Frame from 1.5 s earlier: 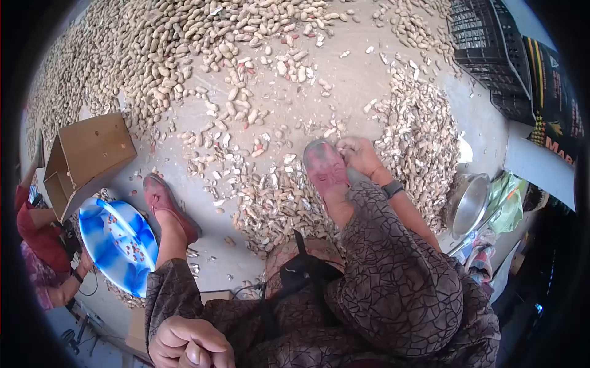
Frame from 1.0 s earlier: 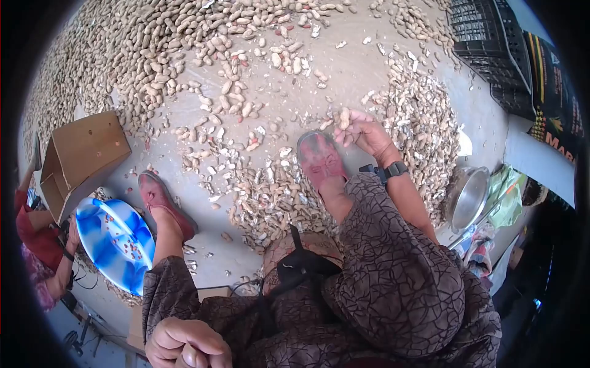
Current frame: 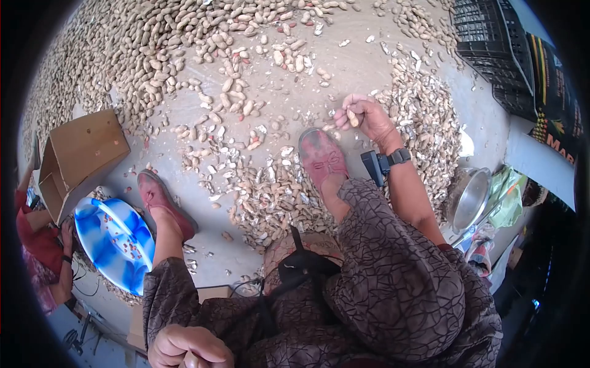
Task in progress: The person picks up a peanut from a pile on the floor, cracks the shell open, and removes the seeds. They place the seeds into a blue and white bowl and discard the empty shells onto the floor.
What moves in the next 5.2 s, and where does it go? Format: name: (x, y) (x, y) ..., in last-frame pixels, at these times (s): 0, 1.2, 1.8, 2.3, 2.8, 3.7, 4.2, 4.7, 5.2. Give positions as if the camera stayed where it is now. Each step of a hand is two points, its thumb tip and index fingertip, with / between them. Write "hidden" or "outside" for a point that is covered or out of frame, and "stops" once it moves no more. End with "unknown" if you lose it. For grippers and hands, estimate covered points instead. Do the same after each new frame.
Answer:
small peanut pod: hidden hidden hidden hidden (322, 79) (318, 102) hidden hidden outside
handful of peanut pods: (352, 118) hidden (334, 80) (332, 83) (330, 86) (346, 127) hidden hidden hidden
left hand: (193, 361)/(215, 356) (186, 349)/(208, 348) (186, 353)/(207, 349) (183, 356)/(205, 352) unknown
right hand: (348, 109)/(342, 108) (320, 74)/(331, 74) (324, 57)/(317, 67) (296, 67)/(302, 65) (322, 71)/(314, 74) (325, 109)/(327, 114) unknown

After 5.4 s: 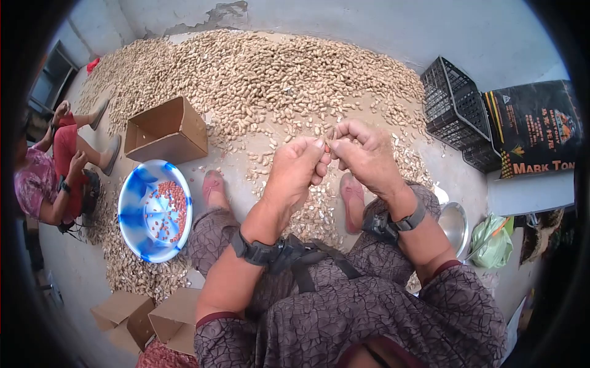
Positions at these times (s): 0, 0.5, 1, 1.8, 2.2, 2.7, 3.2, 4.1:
peanut pod: hidden hidden hidden (340, 159) (332, 147) (335, 146) (326, 150) (330, 155)
left hand: (321, 140)/(328, 149) (327, 160)/(336, 159) (310, 182)/(326, 166) (342, 169)/(340, 165) (331, 161)/(334, 155) (324, 145)/(336, 160) (317, 138)/(328, 163) (326, 154)/(328, 167)
right hand: (338, 142)/(332, 141) (335, 155)/(328, 152) (346, 160)/(343, 159) (337, 135)/(330, 143) (344, 139)/(340, 139) (347, 140)/(351, 144) (333, 150)/(339, 152) (339, 145)/(335, 154)

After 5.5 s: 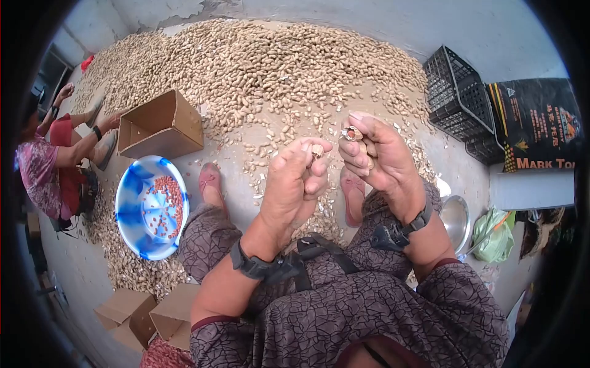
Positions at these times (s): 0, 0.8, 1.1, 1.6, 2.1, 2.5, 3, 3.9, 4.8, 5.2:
peanut pod: (351, 134) (316, 144) (318, 148) (326, 152) (327, 155) (315, 144) (315, 141) (312, 150) (329, 151) (335, 147)
handful of peanut pods: (369, 150) hidden hidden hidden (339, 174) hidden hidden hidden hidden hidden
left hand: (308, 146)/(326, 147) (306, 143)/(313, 141) (309, 144)/(316, 145) (321, 146)/(322, 146) (316, 145)/(317, 146) (300, 132)/(316, 138) (306, 132)/(316, 136) (303, 135)/(309, 147) (318, 144)/(331, 151) (305, 140)/(320, 148)
right hand: (356, 114)/(351, 133) (324, 149)/(325, 154) (331, 152)/(332, 156) (332, 153)/(328, 157) (326, 153)/(327, 161) (328, 149)/(323, 150) (325, 146)/(319, 146) (326, 155)/(320, 159) (343, 147)/(337, 147) (349, 142)/(345, 143)

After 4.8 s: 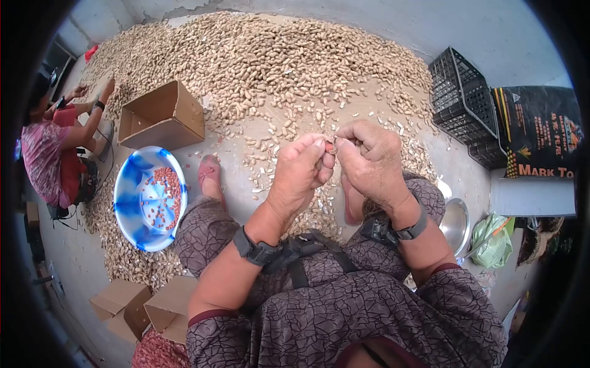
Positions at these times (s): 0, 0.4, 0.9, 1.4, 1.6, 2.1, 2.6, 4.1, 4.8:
peanut pod: (330, 146) (337, 143) (359, 148) (347, 152) (329, 135) (325, 137) (322, 134) (329, 149) hidden
handful of peanut pods: hidden hidden hidden hidden (352, 152) hidden hidden hidden (364, 165)
left hand: (320, 139)/(333, 147) (307, 134)/(322, 143) (337, 151)/(342, 139) (345, 159)/(349, 146) (331, 144)/(332, 137) (320, 140)/(323, 134) (313, 138)/(321, 130) (316, 137)/(330, 150) (305, 131)/(321, 136)
right hand: (345, 143)/(339, 143) (351, 138)/(347, 139) (353, 125)/(344, 135) (349, 117)/(333, 142) (348, 115)/(335, 140) (338, 133)/(335, 139) (337, 131)/(331, 144) (339, 144)/(340, 146) (345, 117)/(326, 143)

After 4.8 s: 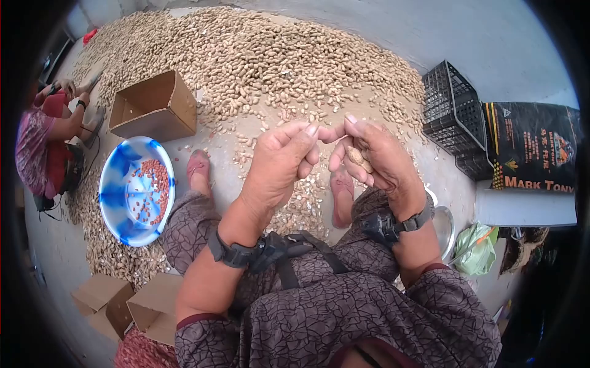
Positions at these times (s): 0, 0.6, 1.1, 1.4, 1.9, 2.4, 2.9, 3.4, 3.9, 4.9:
long peanut pod: (356, 156) (336, 150) (330, 143) (323, 138) (324, 137) (331, 139) (328, 144) (320, 133) (312, 130) (297, 109)
handful of peanut pods: (367, 166) (352, 145) hidden hidden hidden hidden hidden hidden hidden (323, 128)
left hand: (313, 128)/(327, 134) (325, 137)/(328, 140) (320, 133)/(328, 137) (313, 124)/(322, 141) (314, 122)/(333, 138) (325, 134)/(344, 128) (319, 123)/(341, 128) (308, 114)/(329, 121) (306, 112)/(325, 109) (289, 106)/(312, 97)
right hand: (352, 118)/(330, 142) (351, 121)/(334, 137) (341, 138)/(334, 133) (336, 134)/(335, 133) (324, 138)/(321, 135) (331, 137)/(313, 141) (328, 127)/(312, 132) (316, 115)/(301, 120) (312, 108)/(301, 126) (331, 90)/(302, 100)

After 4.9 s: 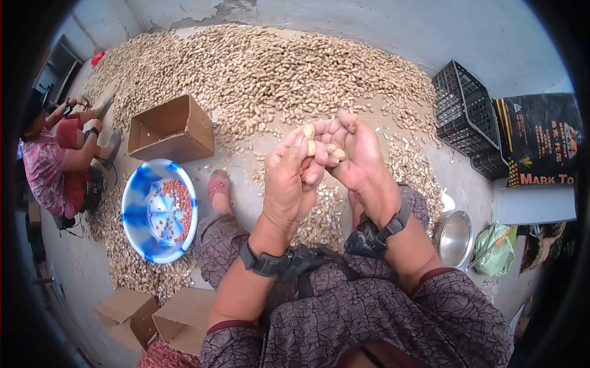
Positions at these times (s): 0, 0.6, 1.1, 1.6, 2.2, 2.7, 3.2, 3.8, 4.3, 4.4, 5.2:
long peanut pod: (309, 139) (317, 140) (321, 136) (323, 141) (297, 158) (298, 167) (299, 173) (307, 169) (329, 156) (338, 150) (311, 147)
handful of peanut pods: (336, 152) hidden hidden hidden hidden hidden hidden hidden (340, 169) (345, 172) hidden
left hand: (302, 137)/(323, 126) (308, 137)/(324, 123) (301, 135)/(319, 139) (241, 122)/(262, 145) (179, 150)/(206, 151) (283, 140)/(301, 171) (289, 141)/(295, 177) (302, 159)/(309, 168) (295, 146)/(310, 159) (277, 136)/(305, 156) (300, 138)/(311, 132)
right hand: (341, 114)/(314, 127) (334, 121)/(319, 125) (333, 133)/(327, 129) (336, 132)/(330, 140) (313, 153)/(310, 158) (294, 169)/(304, 171) (290, 181)/(312, 178) (310, 159)/(310, 173) (333, 132)/(326, 158) (340, 127)/(328, 154) (317, 142)/(311, 146)

